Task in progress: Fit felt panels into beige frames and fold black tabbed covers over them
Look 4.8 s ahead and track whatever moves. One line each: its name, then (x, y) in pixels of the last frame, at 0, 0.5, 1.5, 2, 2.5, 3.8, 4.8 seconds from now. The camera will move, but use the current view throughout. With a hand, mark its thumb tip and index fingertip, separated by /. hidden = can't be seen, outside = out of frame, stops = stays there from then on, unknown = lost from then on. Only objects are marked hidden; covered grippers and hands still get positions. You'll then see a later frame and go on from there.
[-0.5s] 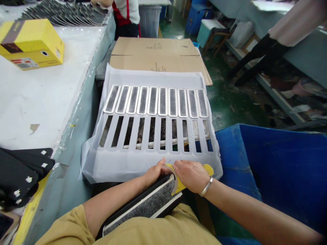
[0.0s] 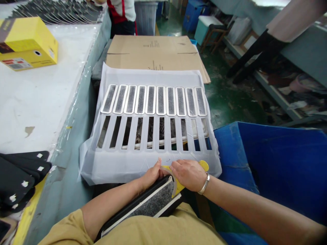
yellow plastic scraper: (178, 181) (180, 179) (187, 190) (199, 173) (173, 146) (188, 155) hidden
black bag with gray felt base: (142, 206) (145, 205) (142, 212) (144, 221) (138, 214) (143, 215) outside
left hand: (160, 159)/(171, 179) (163, 162)/(172, 177) (170, 173)/(176, 176) (177, 187)/(174, 184) (179, 219)/(162, 178) outside/(118, 206) outside/(83, 240)
right hand: (172, 168)/(176, 172) (168, 169)/(173, 169) (179, 180)/(179, 178) (206, 174)/(199, 178) (178, 153)/(166, 143) (185, 166)/(186, 154) unknown

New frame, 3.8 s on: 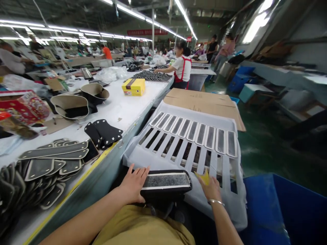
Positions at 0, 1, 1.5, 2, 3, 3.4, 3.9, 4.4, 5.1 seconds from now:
yellow plastic scraper: (204, 178) hidden hidden (201, 174) (201, 174) (201, 174) (201, 174) (194, 164) (182, 147)
black bag with gray felt base: (161, 182) (104, 185) (127, 183) (143, 181) (139, 170) (137, 167) (136, 167) (150, 168) (140, 169)
left hand: (146, 199)/(150, 168) (124, 189)/(134, 167) (69, 145)/(69, 142) (78, 148)/(74, 149) (130, 163)/(134, 162) (130, 163)/(133, 162) (131, 158)/(137, 159) (138, 162)/(141, 163) (128, 165)/(136, 163)

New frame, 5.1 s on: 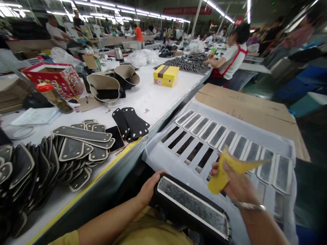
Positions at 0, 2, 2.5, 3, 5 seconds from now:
yellow plastic scraper: (227, 170) hidden hidden hidden (234, 207)
black bag with gray felt base: (192, 207) hidden hidden (177, 217) (185, 215)
black tabbed cover with beige-edged face: (82, 134) (66, 135) (53, 143) (90, 179) (195, 203)
left hand: (159, 175)/(166, 173) (111, 140)/(108, 139) (91, 122)/(90, 120) (102, 135)/(107, 120) (162, 179)/(156, 183)

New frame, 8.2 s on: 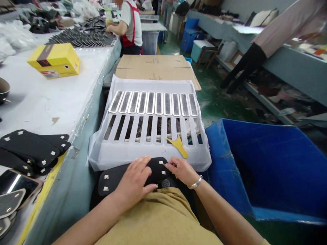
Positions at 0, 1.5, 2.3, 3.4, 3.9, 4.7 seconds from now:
black bag with gray felt base: (100, 197) (100, 199) (98, 189) (94, 187) (94, 184) (122, 190)
left hand: (150, 181)/(146, 177) (158, 178)/(157, 170) (157, 179)/(155, 165) (153, 182)/(153, 157) (148, 181)/(145, 163) (100, 193)/(103, 172)
right hand: (166, 165)/(170, 169) (165, 167)/(171, 170) (165, 164)/(171, 169) (164, 165)/(169, 165) (165, 163)/(166, 151) (141, 182)/(136, 159)

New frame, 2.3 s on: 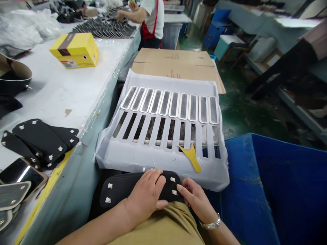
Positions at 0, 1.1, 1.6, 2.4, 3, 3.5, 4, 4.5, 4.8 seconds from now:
black bag with gray felt base: (98, 204) (94, 201) (94, 198) (124, 209) (118, 215) (114, 217) (110, 212) hidden hidden
black tabbed cover with beige-edged face: (141, 190) (140, 189) (144, 190) (136, 191) (130, 192) (130, 193) (131, 193) (132, 189) (132, 188)
left hand: (166, 203)/(165, 184) (161, 207)/(164, 174) (155, 204)/(154, 179) (100, 209)/(106, 181) (94, 195)/(90, 203) (95, 195)/(91, 201) (97, 193)/(96, 186) (97, 189)/(103, 180) (96, 187)/(103, 179)
right hand: (178, 185)/(184, 192) (177, 186)/(182, 185) (178, 185)/(180, 168) (147, 203)/(144, 173) (131, 202)/(132, 176) (125, 202)/(121, 178) (119, 200)/(113, 182) (115, 186)/(124, 178) (113, 183)/(123, 177)

